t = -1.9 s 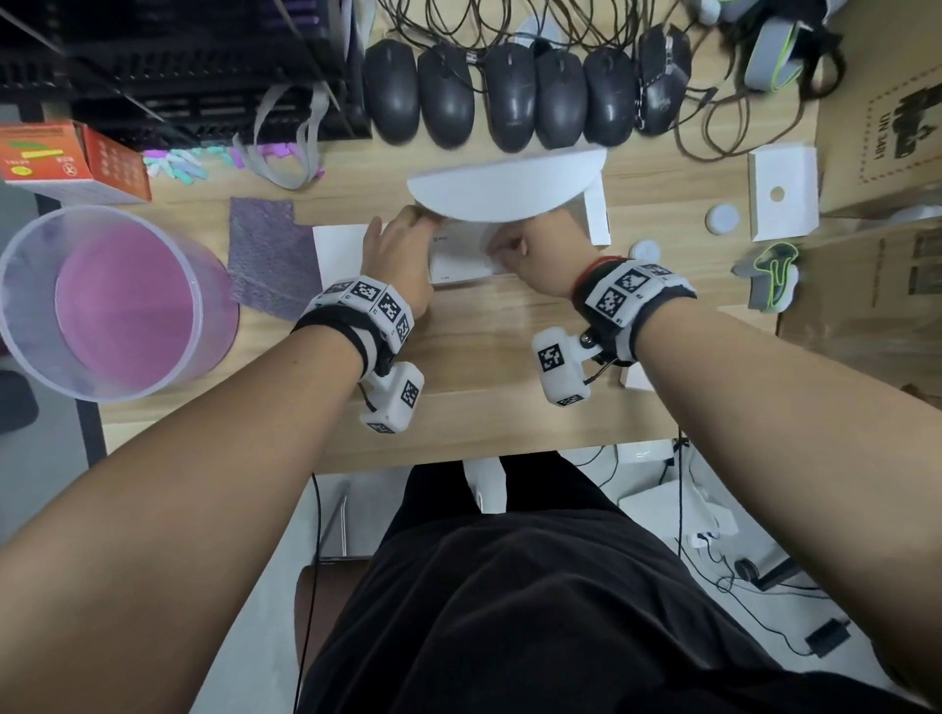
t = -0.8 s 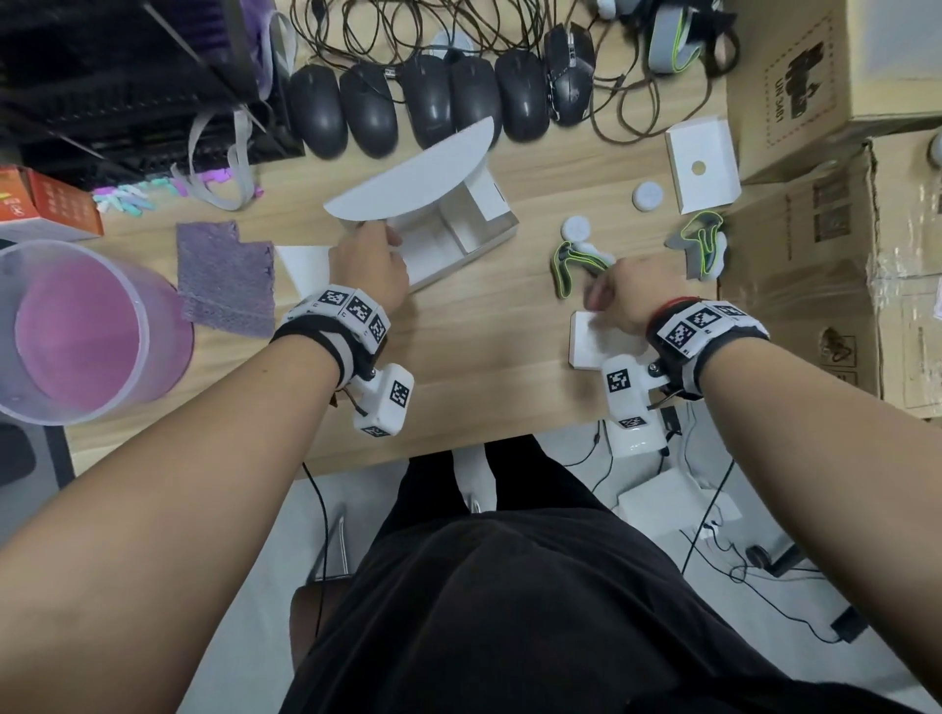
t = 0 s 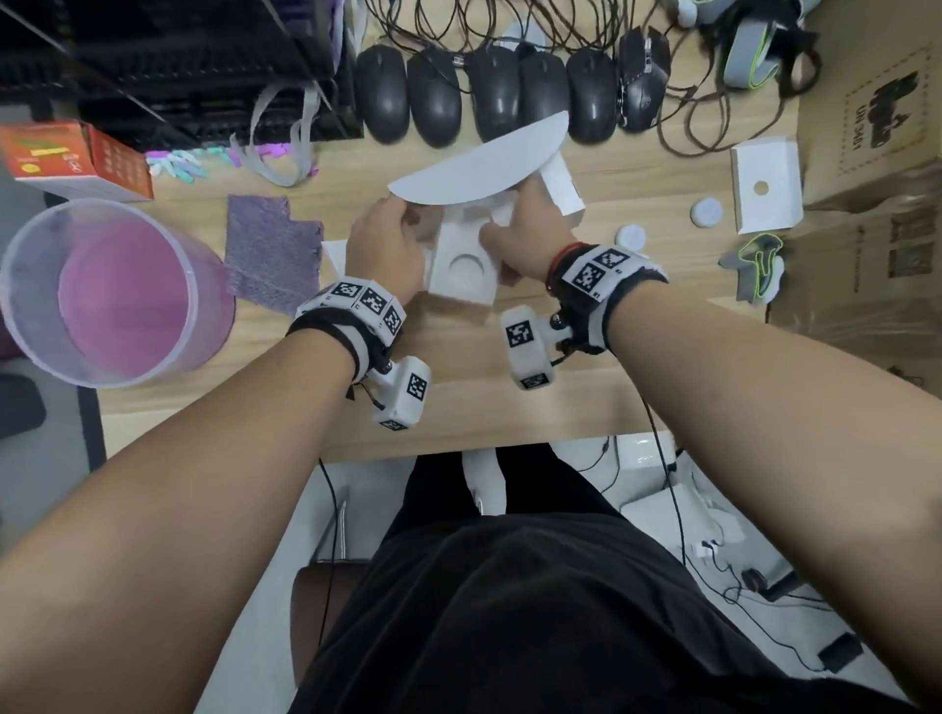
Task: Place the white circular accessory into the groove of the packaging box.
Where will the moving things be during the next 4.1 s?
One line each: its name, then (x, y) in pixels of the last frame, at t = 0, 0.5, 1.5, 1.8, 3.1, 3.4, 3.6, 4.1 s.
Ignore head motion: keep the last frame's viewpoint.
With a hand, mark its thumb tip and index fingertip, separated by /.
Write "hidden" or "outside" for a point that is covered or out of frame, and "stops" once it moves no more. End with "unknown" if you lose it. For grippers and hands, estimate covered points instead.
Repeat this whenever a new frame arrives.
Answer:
white insert with two round grooves: (468, 258) (456, 239) (467, 234) (465, 236) (469, 214) (471, 236) (473, 243) (474, 247)
left hand: (397, 223)/(412, 220) (453, 289)/(429, 214) (429, 292)/(433, 210) (447, 291)/(438, 213) (449, 298)/(434, 196) (451, 295)/(436, 203) (449, 294)/(440, 209) (446, 298)/(449, 218)
right hand: (491, 224)/(506, 193) (493, 199)/(515, 230) (503, 201)/(528, 223) (491, 207)/(523, 226) (506, 218)/(520, 199) (497, 212)/(506, 232) (504, 224)/(522, 247) (511, 227)/(515, 215)

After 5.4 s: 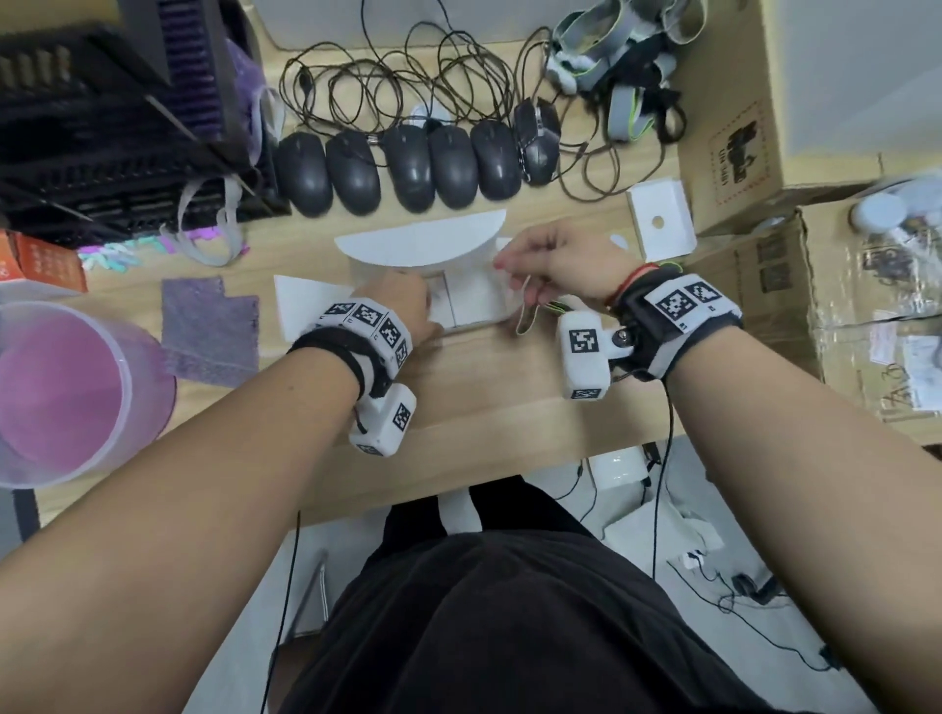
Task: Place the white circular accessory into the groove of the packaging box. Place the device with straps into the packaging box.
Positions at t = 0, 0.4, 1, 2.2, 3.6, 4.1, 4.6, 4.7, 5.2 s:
white insert with two round grooves: (434, 299) (434, 299) (434, 299) (434, 299) (434, 299) (423, 307) (429, 308) (422, 300) (402, 366)
white cardboard holder with one hole: (662, 219) (662, 219) (642, 192) (406, 306) (456, 264) (449, 278) (456, 281) (455, 265) (427, 296)
left hand: (436, 325)/(417, 309) (474, 316)/(460, 303) (404, 267)/(421, 271) (382, 320)/(366, 282) (417, 304)/(393, 315) (394, 318)/(389, 317) (425, 286)/(394, 301) (427, 280)/(391, 300) (400, 371)/(379, 368)
right hand: (504, 267)/(502, 270) (636, 283)/(651, 261) (616, 238)/(625, 232) (428, 327)/(427, 331) (458, 273)/(462, 273) (457, 284)/(454, 274) (462, 289)/(458, 284) (458, 279)/(460, 281) (444, 304)/(436, 293)

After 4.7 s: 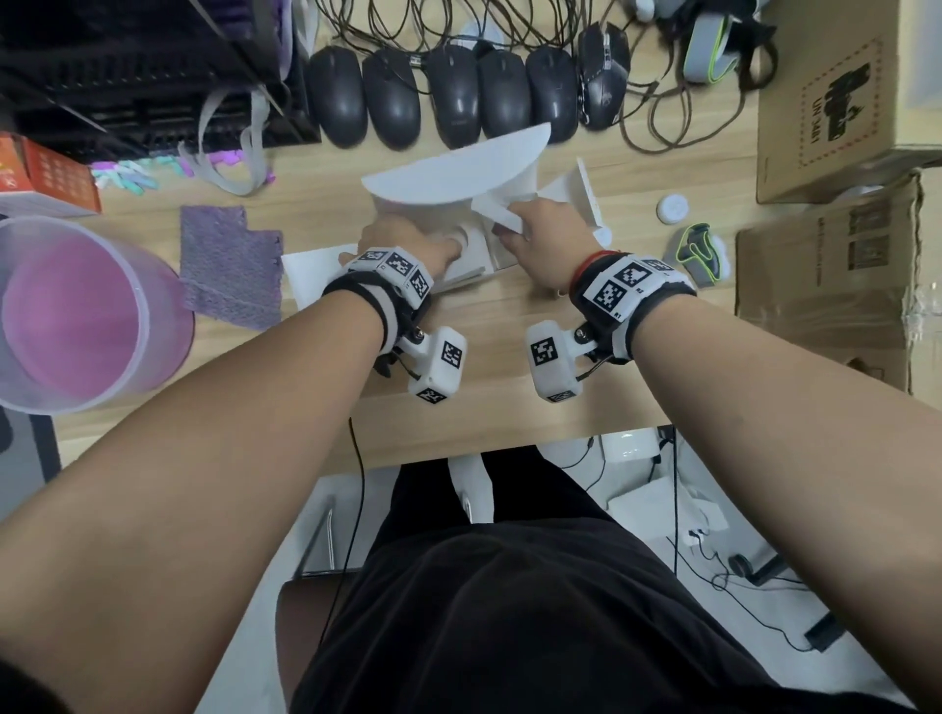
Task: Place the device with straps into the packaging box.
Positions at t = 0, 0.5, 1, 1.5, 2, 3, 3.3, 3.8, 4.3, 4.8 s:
white packaging box: (464, 213) (481, 218) (481, 218) (481, 213) (478, 205) (486, 209) (488, 214) (471, 181) (471, 181) (457, 188)
white insert with two round grooves: (459, 250) (433, 320) (441, 351) stops
white cardboard holder with one hole: (497, 213) (463, 246) (446, 270) (404, 292) (403, 290) (408, 287) (408, 286) (405, 266) (442, 261) (436, 225)
white paper leaflet: hidden hidden hidden (436, 264) (420, 253) (438, 259) (449, 265) (436, 264) (432, 246) (430, 224)
left hand: (467, 228)/(425, 248) (431, 326)/(409, 321) (446, 247)/(421, 289) (367, 263)/(378, 254) (368, 259)/(376, 249) (372, 255)/(383, 248) (373, 257)/(382, 250) (400, 207)/(418, 243) (417, 241)/(416, 206) (382, 269)/(386, 175)
right hand: (501, 229)/(501, 232) (485, 255)/(476, 243) (476, 275)/(457, 256) (470, 259)/(453, 240) (477, 249)/(469, 233) (485, 258)/(480, 253) (484, 238)/(483, 245) (459, 252)/(456, 230) (474, 219)/(483, 221) (481, 196)/(491, 180)

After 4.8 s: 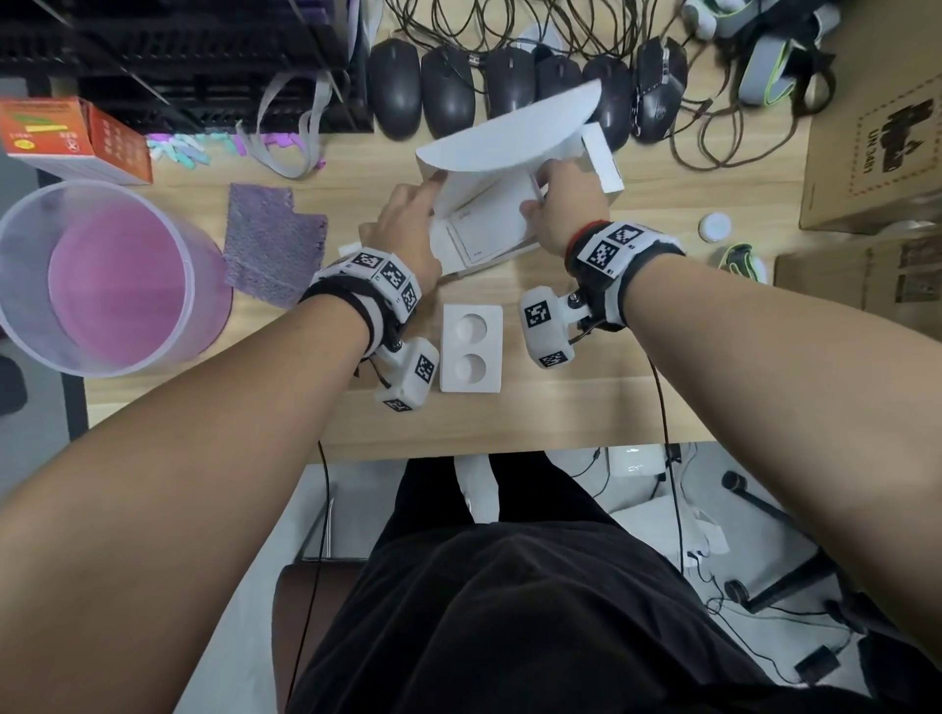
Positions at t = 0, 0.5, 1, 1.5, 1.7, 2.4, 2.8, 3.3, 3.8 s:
white packaging box: (511, 188) (515, 206) (516, 203) (524, 224) (522, 233) (526, 210) (529, 213) (522, 199) (522, 211)
white insert with two round grooves: (471, 347) (471, 347) (471, 347) (471, 347) (469, 348) (488, 240) stops
white cardboard holder with one hole: (483, 224) (482, 243) (479, 243) hidden hidden hidden hidden hidden hidden
white paper leaflet: (490, 221) (483, 239) (478, 244) (478, 244) (478, 244) hidden hidden hidden hidden
left hand: (424, 263)/(438, 170) (420, 269)/(441, 178) (423, 269)/(444, 179) (424, 239)/(441, 201) (419, 239)/(435, 221) (452, 263)/(447, 212) (467, 279)/(441, 220) (464, 268)/(447, 204) (449, 265)/(448, 206)
right hand: (530, 199)/(540, 184) (520, 245)/(538, 214) (526, 248)/(531, 243) (474, 328)/(487, 300) (476, 318)/(487, 299) (523, 225)/(537, 227) (532, 223)/(532, 223) (514, 259)/(539, 233) (516, 259)/(549, 269)

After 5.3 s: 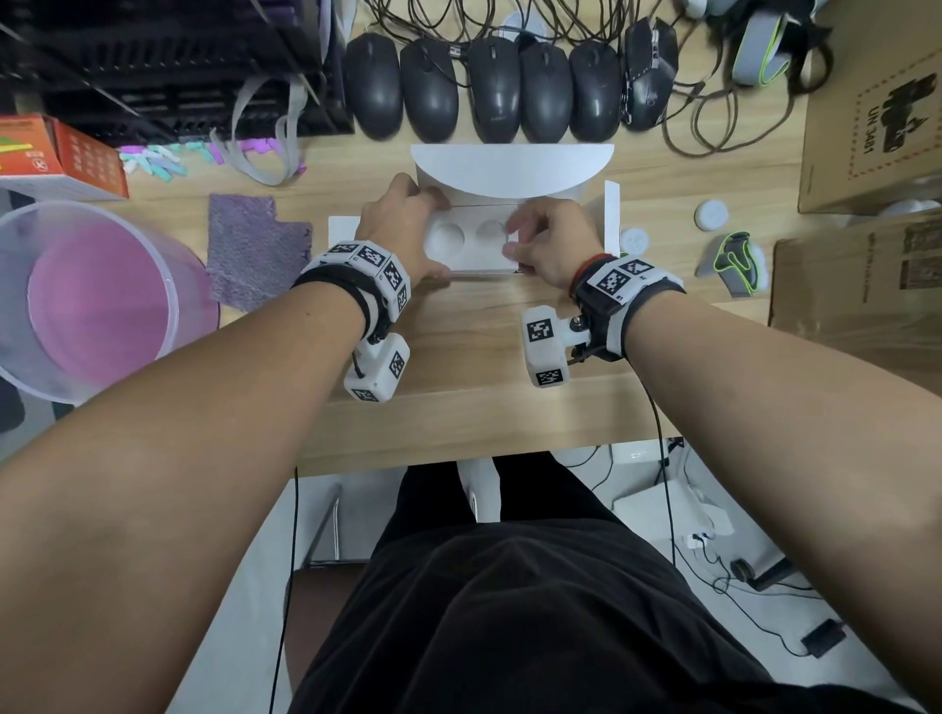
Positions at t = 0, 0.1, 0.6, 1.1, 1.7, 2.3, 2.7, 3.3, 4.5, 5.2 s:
white packaging box: (509, 213) (509, 215) (507, 205) (504, 200) (500, 198) (489, 194) (490, 195) (496, 208) (503, 203) (506, 210)
white round disc: (711, 215) (711, 215) (711, 215) (711, 215) (711, 215) (711, 215) (711, 215) (711, 215) (711, 215) (678, 218)
left hand: (452, 280)/(437, 211) (453, 281)/(437, 211) (453, 275)/(435, 207) (453, 274)/(433, 207) (449, 273)/(461, 191) (460, 271)/(510, 197) (470, 279)/(510, 204) (446, 269)/(453, 221) (429, 262)/(453, 206) (476, 237)/(480, 240)
right hand: (509, 249)/(512, 237) (510, 252)/(501, 228) (512, 234)/(519, 219) (524, 220)/(508, 205) (516, 225)/(514, 212) (521, 230)/(510, 220) (522, 228)/(516, 212) (504, 251)/(518, 229) (479, 269)/(475, 264) (652, 190)/(647, 194)

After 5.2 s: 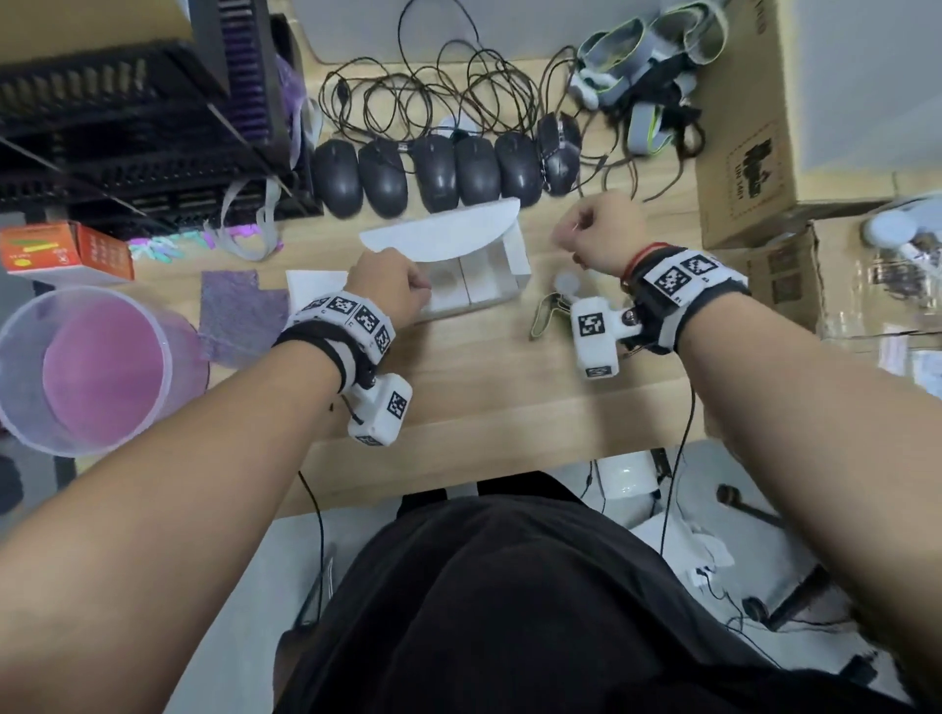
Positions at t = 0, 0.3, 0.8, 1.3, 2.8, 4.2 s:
white packaging box: (449, 265) (444, 265) (444, 265) (444, 265) (444, 265) (440, 283)
white round disc: (596, 260) (587, 262) (572, 265) (564, 263) (438, 283) (438, 309)
white round disc: (567, 281) (567, 281) hidden hidden (410, 294) (404, 315)
left hand: (421, 288)/(426, 290) (466, 316)/(464, 322) (500, 334)/(502, 338) (498, 326)/(495, 336) (397, 303)/(402, 305) (391, 326)/(418, 272)
right hand: (561, 240)/(557, 244) (625, 252)/(623, 242) (569, 280)/(571, 260) (554, 279)/(557, 263) (445, 278)/(445, 275) (493, 289)/(499, 252)

